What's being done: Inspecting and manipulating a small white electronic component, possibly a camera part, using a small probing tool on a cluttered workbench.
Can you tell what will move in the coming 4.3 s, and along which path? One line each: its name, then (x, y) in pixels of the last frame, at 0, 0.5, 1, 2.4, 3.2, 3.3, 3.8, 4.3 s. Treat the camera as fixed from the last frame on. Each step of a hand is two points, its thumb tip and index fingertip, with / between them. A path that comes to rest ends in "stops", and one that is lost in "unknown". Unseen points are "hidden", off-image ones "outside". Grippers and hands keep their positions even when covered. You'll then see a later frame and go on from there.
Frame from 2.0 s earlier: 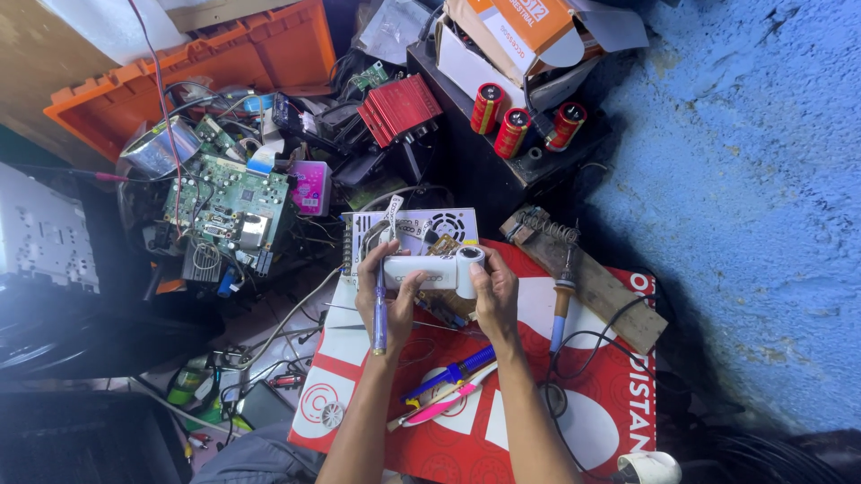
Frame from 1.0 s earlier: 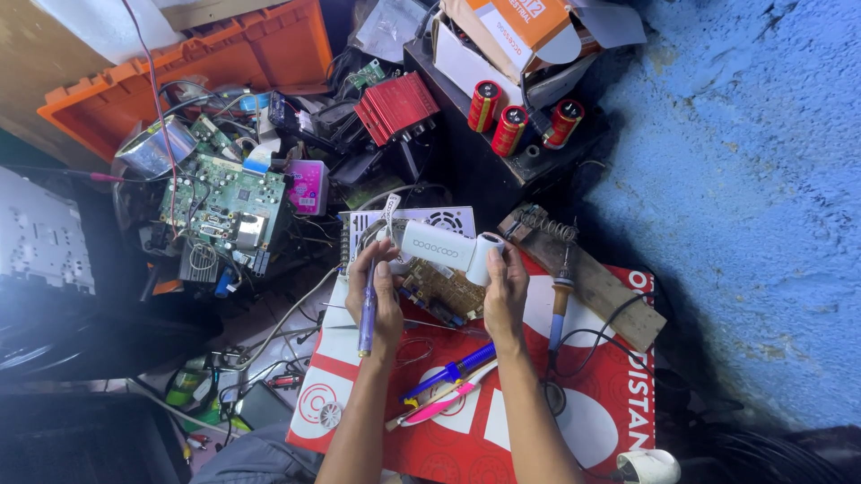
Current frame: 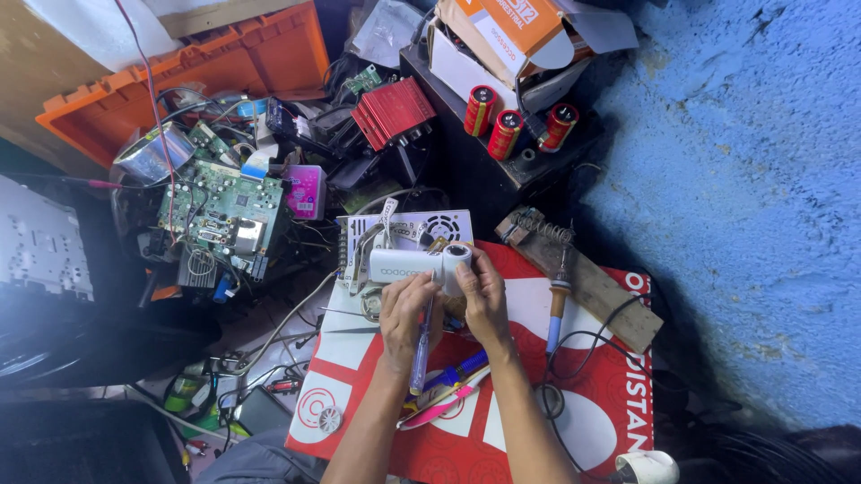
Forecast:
white handheld mini fan: (422, 268) (420, 269) (424, 269) (441, 247) (440, 252) (440, 253) (436, 256) (430, 259)
translucent purple screwdriver: (422, 347) (421, 343) (417, 345) (360, 314) stops
left hand: (441, 292)/(438, 283) (453, 292)/(443, 289) (459, 297)/(442, 288) (379, 268)/(367, 266) stops
right hand: (460, 265)/(452, 247) (457, 265)/(449, 247) (463, 264)/(454, 240) (483, 249)/(477, 234) (478, 252)/(475, 235) (477, 253)/(474, 236) (471, 258)/(470, 237) (465, 267)/(464, 241)

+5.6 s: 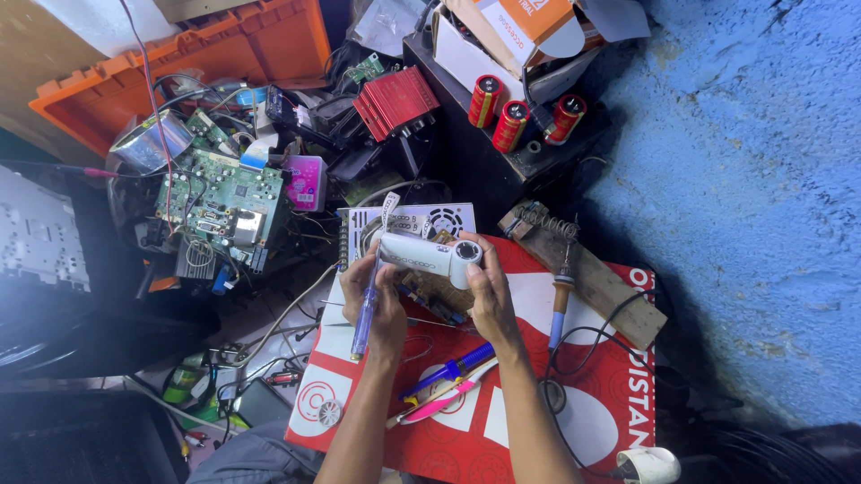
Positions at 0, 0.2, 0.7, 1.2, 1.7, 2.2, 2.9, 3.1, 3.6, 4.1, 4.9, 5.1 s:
white handheld mini fan: (430, 257) (432, 256) (434, 257) (437, 257) (435, 255) (430, 255) (431, 254) (432, 254) (435, 255) (430, 254) (443, 240) (443, 241)
translucent purple screwdriver: (367, 311) (368, 310) (369, 310) (371, 311) (369, 310) (364, 309) (365, 308) (367, 308) (367, 309) (387, 324) (420, 314) (422, 321)
left hand: (388, 265)/(371, 258) (389, 265)/(372, 258) (390, 265)/(374, 258) (392, 266)/(376, 257) (390, 266)/(374, 257) (386, 265)/(370, 257) (389, 262)/(374, 255) (391, 264)/(376, 255) (393, 263)/(378, 255) (425, 275)/(407, 269) (462, 272)/(453, 271) (465, 277)/(453, 277)
right hand: (470, 268)/(457, 239) (471, 271)/(460, 239) (472, 273)/(460, 240) (475, 273)/(465, 242) (473, 270)/(464, 238) (469, 268)/(460, 234) (472, 264)/(460, 234) (475, 262)/(462, 233) (477, 263)/(465, 235) (468, 263)/(462, 235) (473, 261)/(473, 232) (468, 263)/(474, 231)

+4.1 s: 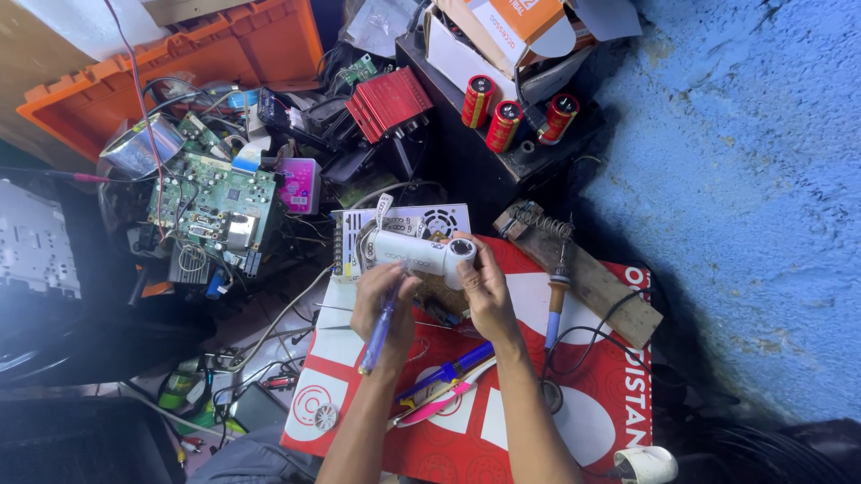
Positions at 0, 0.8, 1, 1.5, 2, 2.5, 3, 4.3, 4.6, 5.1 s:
white handheld mini fan: (425, 255) (438, 241) (438, 243) (437, 243) (435, 244) (438, 242) (440, 245) (435, 248) stops
translucent purple screwdriver: (382, 327) (415, 317) (417, 324) (414, 322) (410, 321) (407, 318) (403, 307) (413, 327) stops
left hand: (420, 277)/(402, 272) (456, 274)/(448, 273) (459, 279)/(448, 280) (459, 280)/(448, 281) (457, 281)/(447, 282) (454, 282)/(448, 283) (461, 282)/(453, 281) (462, 283)/(451, 280) (463, 286)/(450, 279) (459, 284)/(444, 278)

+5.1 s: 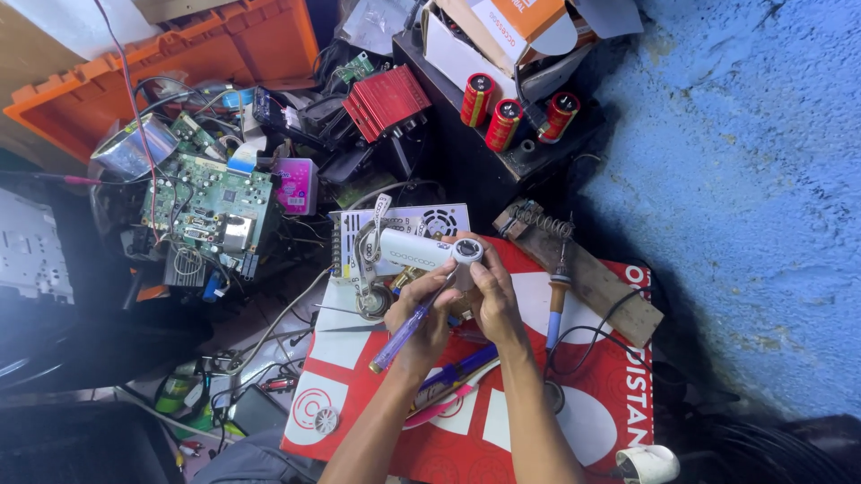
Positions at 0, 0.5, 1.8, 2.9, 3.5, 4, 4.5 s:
white handheld mini fan: (432, 253) (431, 252) (443, 240) (449, 236) (448, 237) (471, 274) (480, 269)
translucent purple screwdriver: (408, 328) (406, 324) (404, 326) (401, 314) (385, 307) (396, 325) (438, 358)
left hand: (459, 287)/(444, 282) (458, 286)/(443, 281) (453, 284)/(443, 285) (454, 281)/(445, 281) (434, 277)/(433, 279) (420, 286)/(423, 261) (473, 325)/(467, 287)
right hand: (476, 264)/(464, 234) (473, 265)/(461, 234) (456, 276)/(472, 242) (456, 272)/(477, 242) (451, 274)/(470, 243) (486, 287)/(505, 241) (516, 265)/(490, 219)

